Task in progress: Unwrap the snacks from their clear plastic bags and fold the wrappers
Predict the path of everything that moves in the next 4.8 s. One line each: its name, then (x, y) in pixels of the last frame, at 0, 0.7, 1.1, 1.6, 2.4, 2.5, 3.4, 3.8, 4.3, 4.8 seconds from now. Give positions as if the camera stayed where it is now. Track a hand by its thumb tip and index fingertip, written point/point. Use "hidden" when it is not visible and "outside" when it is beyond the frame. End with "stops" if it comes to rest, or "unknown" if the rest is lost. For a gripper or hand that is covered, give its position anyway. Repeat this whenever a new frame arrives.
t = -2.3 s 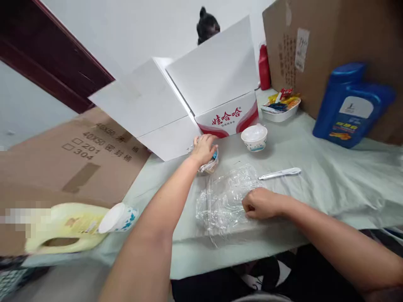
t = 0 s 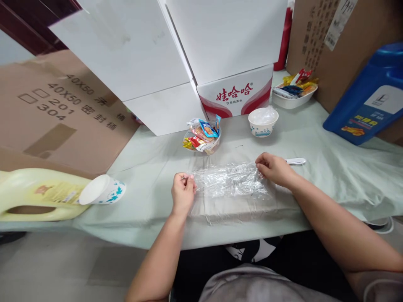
clear plastic wrapper: (229, 182) (227, 185) (229, 185) (231, 184) (227, 181) (228, 181) (223, 185) (227, 191) (227, 188) (224, 185)
left hand: (192, 175)/(188, 179) (194, 182)/(190, 185) (194, 177)/(193, 179) (194, 180)/(201, 181) (192, 176)/(191, 168) (199, 178)/(201, 170) (197, 191)/(192, 176) (203, 212)/(205, 210) (193, 188)/(193, 185) (190, 180)/(188, 178)
right hand: (258, 166)/(256, 166) (256, 169)/(254, 164) (258, 167)/(258, 162) (258, 167)/(260, 169) (260, 168)/(255, 165) (259, 168)/(255, 166) (250, 218)/(237, 182) (267, 205)/(265, 207) (260, 180)/(257, 181) (257, 177)/(256, 178)

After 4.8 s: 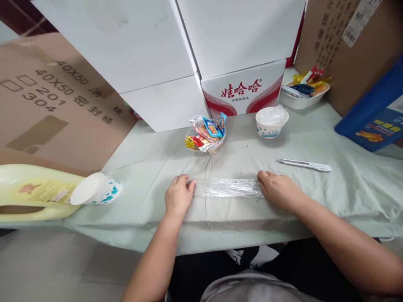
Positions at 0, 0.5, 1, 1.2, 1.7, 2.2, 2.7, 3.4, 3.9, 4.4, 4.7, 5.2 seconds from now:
clear plastic wrapper: (228, 188) (239, 188) (253, 199) (250, 200) (249, 201) (244, 196) (241, 190) (239, 194) (267, 107) (262, 121) hidden hidden
clear bowl of snack packets: (207, 134) (207, 134) (207, 134) (207, 134) (207, 134) (207, 134) (207, 134) (207, 134) (207, 134) (207, 134) (206, 136) (261, 138)
left hand: (191, 181)/(188, 179) (241, 210)/(242, 190) (258, 253)/(268, 219) (259, 247)/(265, 215) (233, 201)/(244, 199) (238, 193)/(240, 192) (233, 197)/(243, 200) (237, 198)/(240, 199) (231, 197)/(235, 198) (237, 201)/(236, 200) (237, 201)/(237, 198) (233, 200)/(237, 199)
right hand: (263, 181)/(262, 182) (271, 180)/(271, 182) (263, 178)/(253, 189) (249, 175)/(241, 174) (242, 185)/(235, 174) (258, 216)/(254, 215) (248, 185)/(244, 185) (242, 197)/(235, 189) (271, 116)/(268, 114) (254, 127)/(255, 119) (219, 150)/(220, 141) (277, 153)/(281, 152)

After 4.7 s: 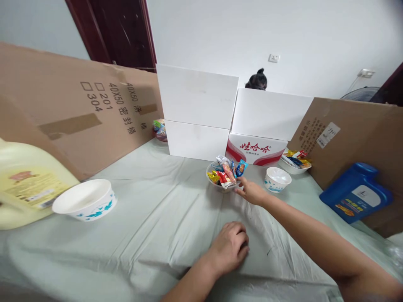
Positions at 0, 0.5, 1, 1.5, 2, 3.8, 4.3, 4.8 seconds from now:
clear bowl of snack packets: (225, 174) (272, 190) (303, 181) (299, 175) (294, 167) hidden hidden (298, 168)
pink translucent plastic bowl: (162, 137) (162, 137) (162, 137) (162, 137) (162, 137) (158, 142) (152, 156) (179, 179)
bunch of plastic-wrapped snacks: (159, 128) (159, 128) (159, 128) (159, 128) (159, 128) (155, 132) (147, 145) (175, 166)
left hand: (247, 250)/(247, 246) (242, 248)/(248, 246) (242, 246)/(248, 245) (242, 247)/(248, 245) (243, 247)/(249, 247) (158, 148)/(154, 142) (145, 167)/(142, 163) (168, 195)/(166, 190)
right hand: (235, 190)/(235, 182) (284, 206)/(286, 206) (307, 193)/(311, 196) (303, 187)/(306, 188) (310, 176)/(313, 170) (203, 215)/(202, 221) (204, 213)/(201, 218) (205, 198)/(203, 200)

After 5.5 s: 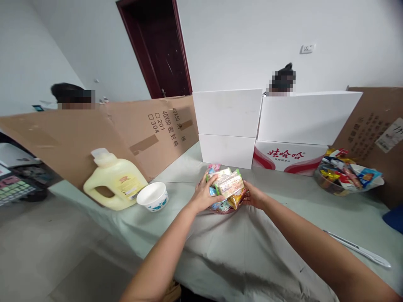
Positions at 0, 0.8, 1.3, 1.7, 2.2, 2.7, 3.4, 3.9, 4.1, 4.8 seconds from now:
empty paper bowl with blue pattern: (152, 197) (152, 197) (152, 197) (152, 197) (152, 197) (154, 194) (302, 203) (319, 190) stops
pink translucent plastic bowl: (225, 198) (221, 185) (228, 172) (223, 164) (276, 175) (278, 178) stops
bunch of plastic-wrapped snacks: (225, 186) (202, 189) (204, 188) (207, 187) (209, 186) (213, 185) stops
small blue snack packet: (219, 204) (201, 208) (206, 210) (206, 212) (207, 212) (208, 216) (208, 216) (208, 216) (208, 216) (264, 225)
clear plastic wrapper: (219, 204) (201, 208) (206, 210) (206, 212) (207, 212) (208, 216) (208, 216) (208, 216) (208, 216) (265, 224)
white utility knife: (359, 249) (359, 249) (359, 249) (359, 249) (359, 249) (359, 249) (359, 249) (359, 249) (359, 249) (333, 234)
left hand: (224, 197)/(216, 174) (192, 195)/(185, 186) (200, 200)/(193, 190) (198, 201)/(194, 190) (198, 201)/(192, 191) (170, 200)/(163, 190) (299, 218)/(300, 219) (321, 215)/(325, 198) (282, 228)/(284, 217) (252, 228)/(260, 223)
right hand: (242, 181)/(237, 190) (210, 167)/(219, 161) (212, 165)/(222, 155) (219, 172)/(224, 157) (294, 179)/(292, 186) (300, 229)/(298, 225) (307, 245)/(301, 244) (311, 251)/(305, 249) (314, 256)/(307, 253) (341, 241)/(333, 234)

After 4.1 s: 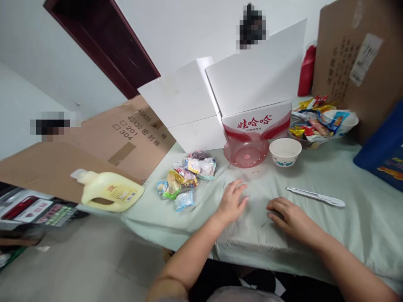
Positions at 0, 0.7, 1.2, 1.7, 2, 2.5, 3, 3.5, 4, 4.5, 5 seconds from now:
small blue snack packet: (185, 200) (226, 198) (246, 199) (248, 204) (249, 194) (248, 186) (250, 189) (255, 190) (249, 200) (248, 210) (246, 211)
clear plastic wrapper: (185, 200) (226, 197) (247, 197) (248, 205) (250, 194) (241, 183) (244, 187) (247, 188) (247, 199) (237, 207) (237, 201)
white utility knife: (317, 197) (293, 190) (255, 195) (294, 189) stops
left hand: (244, 197)/(246, 186) (216, 203)/(223, 197) (233, 198)/(240, 189) (246, 212)/(252, 196) (235, 197)/(240, 194) (221, 191)/(218, 182) (229, 193)/(234, 188) (239, 201)/(243, 195) (233, 196)/(239, 196) (226, 187)/(228, 189) (219, 184)/(221, 187)
right hand: (270, 213)/(267, 212) (302, 195)/(298, 190) (270, 200)/(258, 196) (251, 209)/(247, 191) (266, 196)/(262, 193) (267, 193)/(261, 187) (267, 192)/(263, 192) (263, 201)/(263, 186) (262, 212)/(264, 209) (263, 209)/(264, 209) (253, 213)/(253, 194)

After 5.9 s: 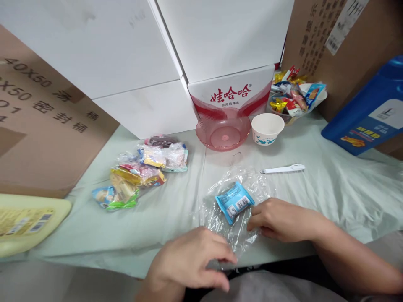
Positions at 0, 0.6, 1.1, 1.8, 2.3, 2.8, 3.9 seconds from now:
small blue snack packet: (234, 201) (212, 158) (220, 136) stops
clear plastic wrapper: (232, 210) (228, 212) (233, 196) (235, 209) (231, 198) (229, 199) (225, 199)
left hand: (235, 268)/(240, 256) (217, 160)/(214, 147) (246, 245)/(240, 222) (200, 214)/(197, 216) (201, 193)/(194, 185) (197, 199)/(190, 188) (186, 197)/(184, 187)
right hand: (261, 227)/(250, 234) (261, 226)/(249, 234) (260, 223)/(250, 227) (270, 211)/(267, 214) (262, 192)/(254, 183) (259, 187)/(254, 180) (257, 181)/(254, 180)

